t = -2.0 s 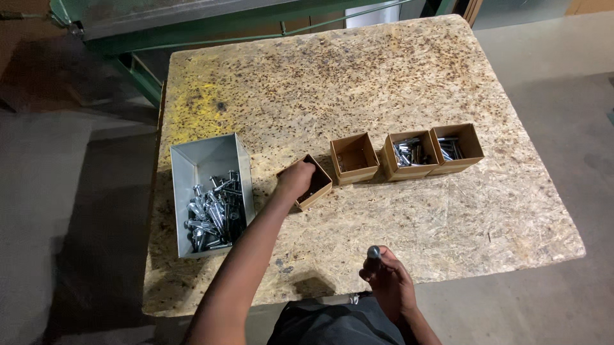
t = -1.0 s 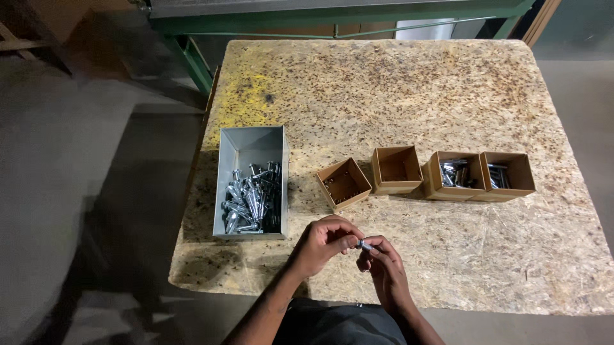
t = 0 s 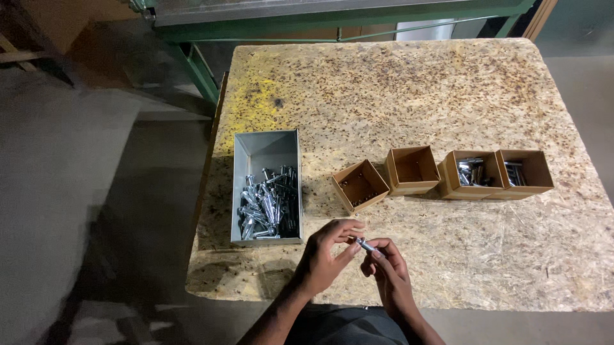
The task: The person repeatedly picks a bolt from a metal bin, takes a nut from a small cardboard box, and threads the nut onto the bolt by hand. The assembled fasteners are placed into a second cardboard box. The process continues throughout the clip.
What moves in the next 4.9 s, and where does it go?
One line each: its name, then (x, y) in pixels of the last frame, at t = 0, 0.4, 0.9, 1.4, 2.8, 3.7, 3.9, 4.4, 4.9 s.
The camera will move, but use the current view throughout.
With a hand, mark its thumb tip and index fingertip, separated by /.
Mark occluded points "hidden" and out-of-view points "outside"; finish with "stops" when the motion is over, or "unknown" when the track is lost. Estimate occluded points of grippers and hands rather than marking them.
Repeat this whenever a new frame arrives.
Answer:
silver bolt with sleeve and washer: (367, 247) (364, 248) (363, 247) (359, 246) (342, 255) hidden hidden hidden hidden
small steel nut: (359, 241) (353, 243) (351, 241) (354, 241) (333, 250) hidden hidden hidden hidden
left hand: (360, 246)/(363, 226) (354, 240)/(357, 238) (353, 247)/(357, 233) (358, 253)/(360, 235) (334, 252)/(342, 248) (264, 195)/(251, 175) (301, 192)/(297, 179) (457, 186)/(461, 178) (468, 185)/(465, 179)
right hand: (374, 253)/(366, 247) (368, 252)/(363, 247) (370, 252)/(363, 248) (367, 251)/(359, 253) (351, 257)/(344, 260) (435, 253)/(424, 233) (507, 204)/(507, 199) (489, 180)/(485, 174) (491, 174)/(483, 167)

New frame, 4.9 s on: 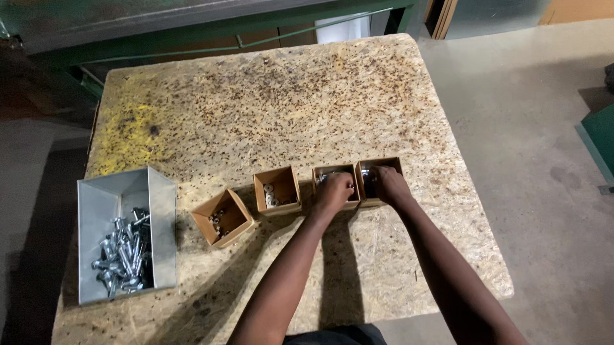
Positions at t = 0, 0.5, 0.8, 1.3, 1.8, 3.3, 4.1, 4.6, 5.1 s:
silver bolt: hidden (388, 208) (374, 211) (343, 223) (348, 244) (328, 247) (296, 267) (235, 283) (247, 280)
silver metal sleeve: hidden (334, 194) (332, 212) (324, 216) hidden hidden hidden hidden hidden
left hand: (355, 193)/(352, 187) (325, 191)/(328, 184) (322, 213)/(323, 205) (315, 216)/(317, 206) (309, 204)/(304, 204) (317, 247)/(316, 250) (278, 270)/(281, 266) (224, 284)/(226, 282) (240, 211)/(242, 218)
right hand: (375, 180)/(370, 172) (391, 207)/(404, 196) (378, 214)/(391, 197) (346, 229)/(343, 219) (350, 251)/(347, 245) (335, 250)/(329, 250) (299, 273)/(292, 261) (232, 287)/(229, 278) (246, 283)/(242, 275)

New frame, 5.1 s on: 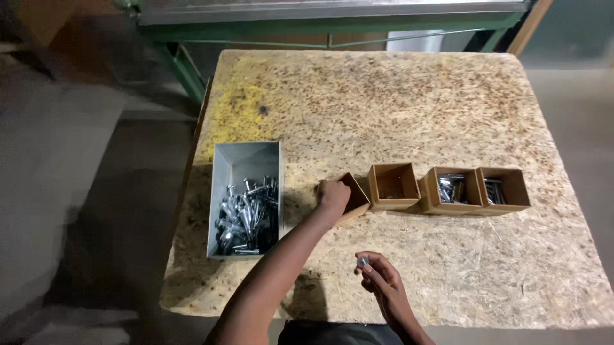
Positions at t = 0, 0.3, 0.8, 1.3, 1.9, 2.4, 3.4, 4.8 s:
silver bolt: (364, 263) (371, 260) (375, 257) (380, 256) (378, 259) (372, 260) (345, 271) hidden
small steel nut: hidden hidden hidden (359, 230) (369, 255) (364, 256) (339, 269) hidden
left hand: (333, 199)/(335, 206) (336, 197)/(334, 201) (338, 195)/(339, 203) (356, 232)/(358, 226) (365, 254)/(367, 250) (366, 256)/(355, 256) (339, 274)/(342, 265) (294, 208)/(295, 202)
right hand: (365, 265)/(356, 257) (373, 262)/(366, 255) (375, 259)/(369, 250) (377, 259)/(373, 246) (368, 263)/(369, 248) (364, 265)/(362, 250) (341, 274)/(343, 258) (500, 203)/(497, 197)

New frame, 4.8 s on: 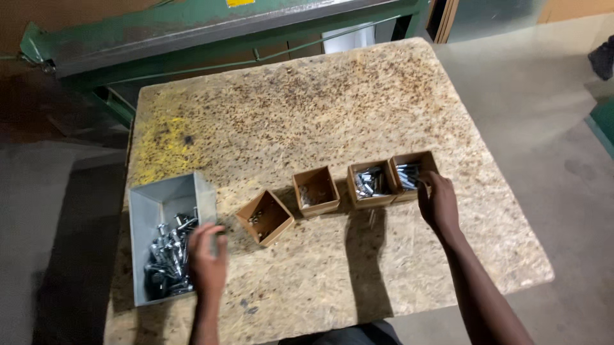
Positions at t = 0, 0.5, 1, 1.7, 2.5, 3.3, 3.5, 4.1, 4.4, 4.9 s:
silver bolt: hidden hidden (421, 165) (393, 216) (382, 237) (376, 243) (371, 240) (340, 248) (330, 256) (328, 267)
silver metal sleeve: hidden hidden (380, 192) (372, 211) hidden hidden hidden hidden hidden hidden
left hand: (220, 236)/(222, 230) (372, 202)/(370, 196) (374, 191)/(375, 192) (356, 208)/(361, 207) (330, 191)/(330, 185) (308, 194)/(314, 196) (326, 184)/(325, 184) (327, 246)/(332, 245) (272, 217)/(274, 210) (273, 217)/(278, 221)
right hand: (422, 185)/(418, 179) (406, 183)/(406, 181) (426, 172)/(420, 166) (401, 220)/(390, 212) (388, 240)/(385, 237) (381, 249)/(376, 244) (375, 247)/(372, 241) (340, 252)/(339, 249) (328, 265)/(329, 257) (322, 274)/(327, 266)

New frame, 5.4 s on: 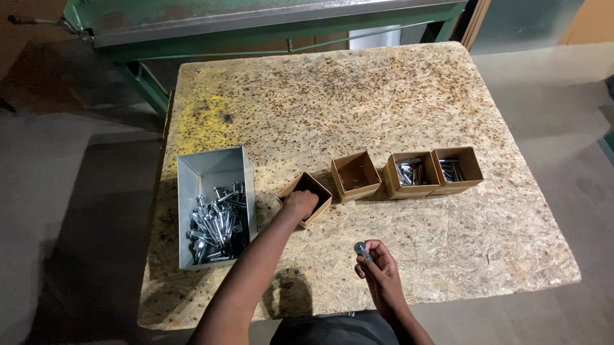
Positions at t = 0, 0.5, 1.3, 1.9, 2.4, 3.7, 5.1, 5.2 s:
silver bolt: (364, 252) (364, 255) (355, 254) (340, 262) (326, 266) (319, 260) (311, 262) (311, 262)
small steel nut: hidden hidden (343, 252) (327, 260) (315, 263) (309, 257) (298, 261) (297, 260)
left hand: (301, 209)/(308, 210) (317, 199)/(320, 202) (344, 250)/(342, 250) (328, 258)/(331, 244) (315, 258)/(313, 262) (308, 262)/(313, 249) (295, 261)/(303, 257) (298, 254)/(298, 248)
right hand: (359, 257)/(363, 253) (359, 259)/(363, 254) (352, 259)/(354, 255) (340, 265)/(341, 261) (328, 271)/(328, 265) (324, 268)/(328, 262) (313, 267)/(315, 262) (312, 265)/(312, 261)

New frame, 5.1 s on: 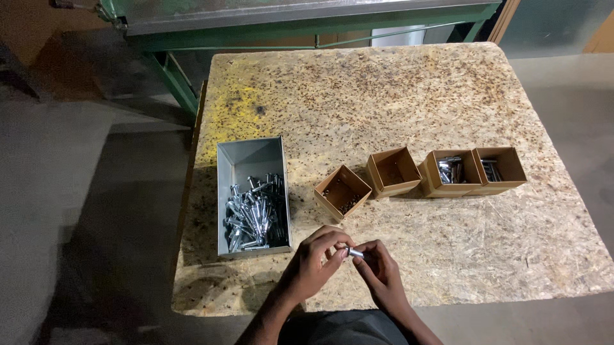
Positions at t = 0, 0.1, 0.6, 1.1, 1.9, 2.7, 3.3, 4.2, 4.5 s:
silver bolt: (356, 253) (355, 253) (344, 260) hidden hidden hidden hidden hidden hidden
silver bolt: hidden hidden hidden hidden hidden hidden (508, 198) (479, 210) (484, 209)
silver metal sleeve: hidden hidden hidden hidden hidden hidden (480, 193) (448, 191) (457, 194)
left hand: (343, 250)/(352, 246) (346, 244)/(344, 238) (339, 254)/(336, 251) (239, 209)/(239, 210) (437, 187)/(440, 180) (441, 175)/(441, 174) (478, 197)/(484, 185) (453, 194)/(437, 180) (462, 194)/(445, 190)
right hand: (355, 258)/(356, 254) (353, 257)/(353, 253) (341, 261)/(336, 247) (414, 234)/(406, 226) (465, 177)/(462, 169) (489, 177)/(485, 159) (505, 202)/(500, 190) (481, 221)/(473, 201) (482, 215)/(472, 199)

